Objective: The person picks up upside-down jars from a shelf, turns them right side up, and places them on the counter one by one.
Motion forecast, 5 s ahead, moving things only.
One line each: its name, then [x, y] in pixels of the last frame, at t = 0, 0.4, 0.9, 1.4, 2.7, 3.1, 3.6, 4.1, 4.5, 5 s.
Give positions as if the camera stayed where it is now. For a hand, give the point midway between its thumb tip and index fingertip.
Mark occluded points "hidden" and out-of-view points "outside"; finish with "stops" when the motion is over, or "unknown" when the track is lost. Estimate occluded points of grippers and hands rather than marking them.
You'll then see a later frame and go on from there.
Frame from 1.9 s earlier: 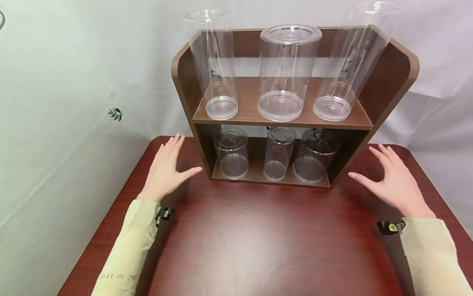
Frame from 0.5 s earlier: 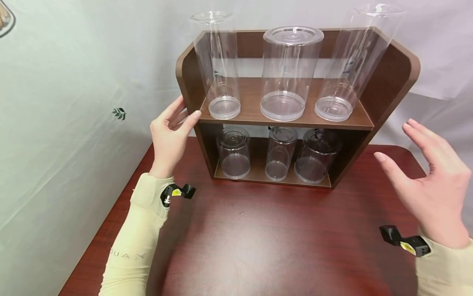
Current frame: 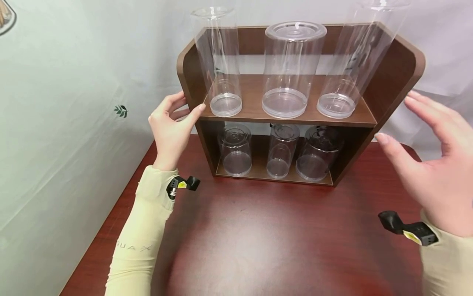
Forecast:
tall clear plastic jar: [358, 58] [358, 58] [358, 58] [358, 58] [362, 58] [376, 68] [365, 103] [332, 140] [309, 159] [299, 157]
left hand: [191, 97] [190, 96] [188, 96] [187, 97] [189, 96] [189, 97] [196, 117] [275, 172] [285, 177] [272, 170]
right hand: [395, 112] [400, 80] [414, 53] [391, 35] [375, 41] [386, 59] [375, 108] [341, 139] [320, 155] [329, 149]

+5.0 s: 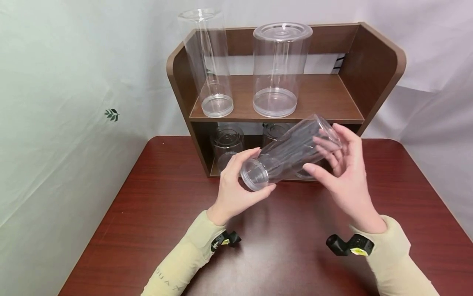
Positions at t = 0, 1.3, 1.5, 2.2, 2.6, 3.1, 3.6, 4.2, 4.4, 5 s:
tall clear plastic jar: [290, 155] [228, 160] [213, 160] [156, 149] [162, 144] [178, 145] stops
left hand: [264, 168] [209, 160] [196, 159] [140, 142] [148, 135] [166, 135] [167, 136] [154, 123] [157, 117] [217, 109]
right hand: [318, 146] [366, 113] [364, 112] [368, 109] stops

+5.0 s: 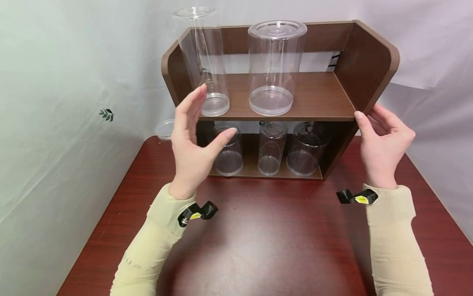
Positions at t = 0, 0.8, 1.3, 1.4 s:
left hand: [213, 108] [259, 84] [260, 70] [260, 68]

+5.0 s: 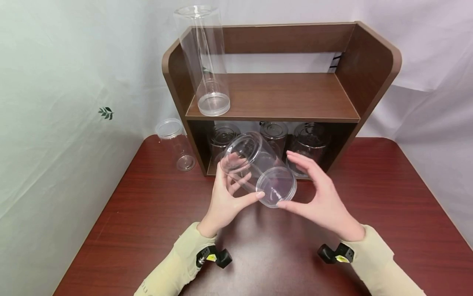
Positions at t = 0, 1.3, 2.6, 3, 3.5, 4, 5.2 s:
wide clear plastic jar: [259, 169] [270, 167] [280, 175] [302, 180] [326, 181] [366, 182] [364, 149]
left hand: [247, 175] [224, 163] [174, 100] [176, 92] [171, 89] stops
right hand: [281, 181] [284, 183] [305, 176] [317, 173] [338, 171] [380, 170] [378, 133]

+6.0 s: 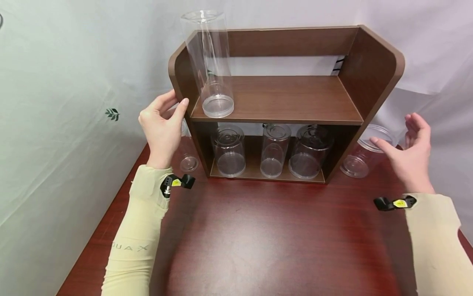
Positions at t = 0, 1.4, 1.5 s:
right hand: [396, 127] [347, 130] [326, 132]

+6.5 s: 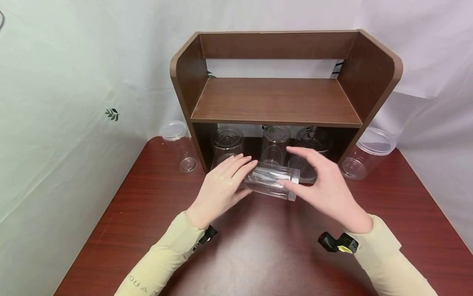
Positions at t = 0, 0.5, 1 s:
tall clear plastic jar: [260, 178] [248, 175] [219, 166]
left hand: [250, 176] [235, 178] [210, 173]
right hand: [282, 167] [346, 128] [374, 116]

